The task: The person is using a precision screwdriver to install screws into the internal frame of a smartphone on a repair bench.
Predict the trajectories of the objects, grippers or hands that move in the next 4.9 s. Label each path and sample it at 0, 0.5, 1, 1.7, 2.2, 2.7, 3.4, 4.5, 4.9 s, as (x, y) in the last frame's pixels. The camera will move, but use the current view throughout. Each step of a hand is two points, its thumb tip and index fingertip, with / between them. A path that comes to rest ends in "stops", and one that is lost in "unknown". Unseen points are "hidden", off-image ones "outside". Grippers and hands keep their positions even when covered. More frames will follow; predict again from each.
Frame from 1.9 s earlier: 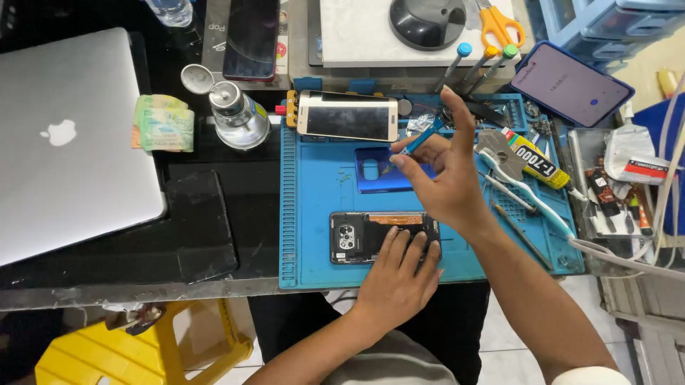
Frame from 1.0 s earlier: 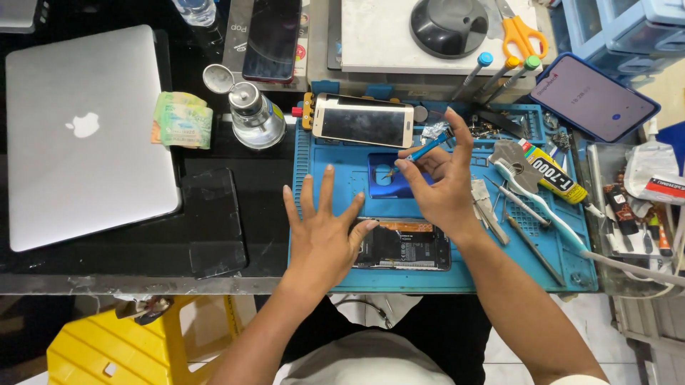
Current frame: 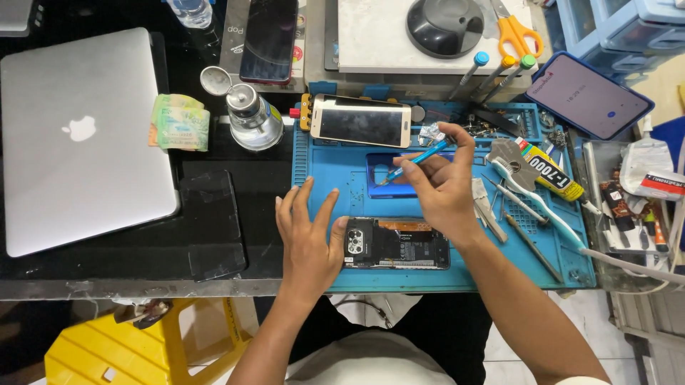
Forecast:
blue precision screwdriver: (417, 159) (440, 179) (432, 188) (432, 192) (431, 192) (432, 193) (484, 195) (475, 211) (466, 213)
left hand: (345, 217)/(336, 194) (346, 218)/(341, 199) (394, 218)/(382, 214) (390, 218)/(386, 216) (388, 216)/(385, 218) (388, 218)/(386, 212) (373, 220)/(369, 204) (365, 218)/(366, 209) (364, 218)/(365, 211)
right hand: (404, 166)/(439, 126) (441, 183)/(471, 148) (429, 195)/(465, 153) (428, 200)/(467, 156) (426, 200)/(466, 157) (427, 199)/(473, 155) (468, 198)/(528, 162) (459, 215)/(504, 185) (474, 214)/(480, 198)

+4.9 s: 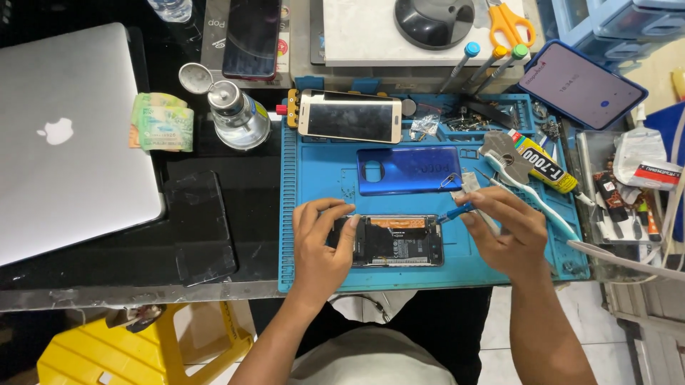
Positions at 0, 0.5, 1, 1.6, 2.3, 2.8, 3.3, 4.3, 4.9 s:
right hand: (466, 211)/(471, 195) (457, 218)/(471, 195) (452, 206)/(464, 187) (447, 212)/(448, 194) (455, 213)/(457, 197) (456, 213)/(455, 196) (458, 212)/(457, 193) (459, 211)/(462, 195) (458, 211)/(456, 193)

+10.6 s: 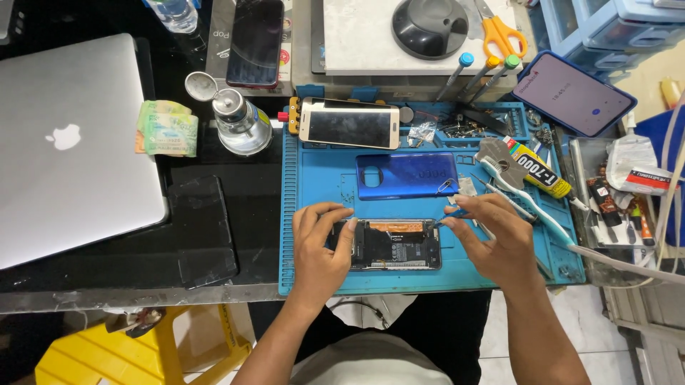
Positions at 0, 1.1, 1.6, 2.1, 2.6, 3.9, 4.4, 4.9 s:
blue precision screwdriver: (454, 215) (377, 152) (382, 154) (398, 185) (398, 183) (398, 183) (457, 178) (479, 222)
left hand: (352, 220)/(354, 215) (316, 185)/(317, 181) (326, 190)/(323, 181) (364, 217)/(360, 208) (358, 213)/(358, 211) (360, 213)/(355, 213) (358, 211)/(351, 202) (336, 228)/(332, 220)
right hand: (446, 218)/(454, 196) (370, 158)/(385, 116) (376, 155)/(398, 112) (396, 181)/(420, 143) (396, 182)/(422, 143) (394, 187)/(423, 146) (450, 178)/(499, 138) (470, 223)/(517, 208)

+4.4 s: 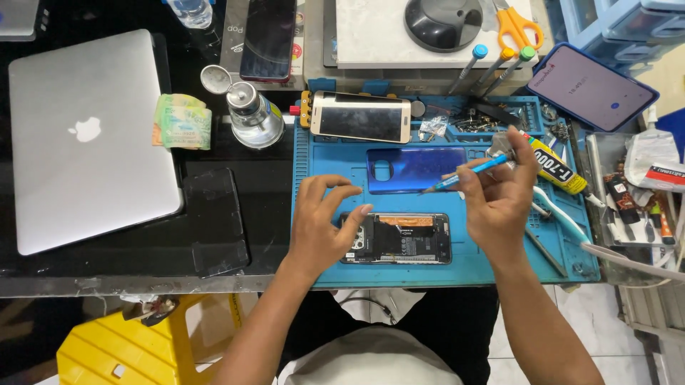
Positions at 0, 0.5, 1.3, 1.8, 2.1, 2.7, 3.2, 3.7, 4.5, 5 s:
blue precision screwdriver: (469, 172) (491, 217) (479, 219) (468, 221) (469, 219) (465, 221) stops
left hand: (368, 204)/(361, 195) (346, 220)/(342, 213) (344, 218)/(342, 213) (341, 216)/(340, 213) stops
right hand: (462, 172)/(512, 131) (482, 218)/(530, 203) (466, 226)/(510, 201) (459, 229)/(483, 204) (465, 225)/(488, 202) (454, 228)/(467, 201) (455, 226)/(474, 202) (464, 223)/(475, 199) (453, 227)/(467, 198) (451, 229)/(462, 205)

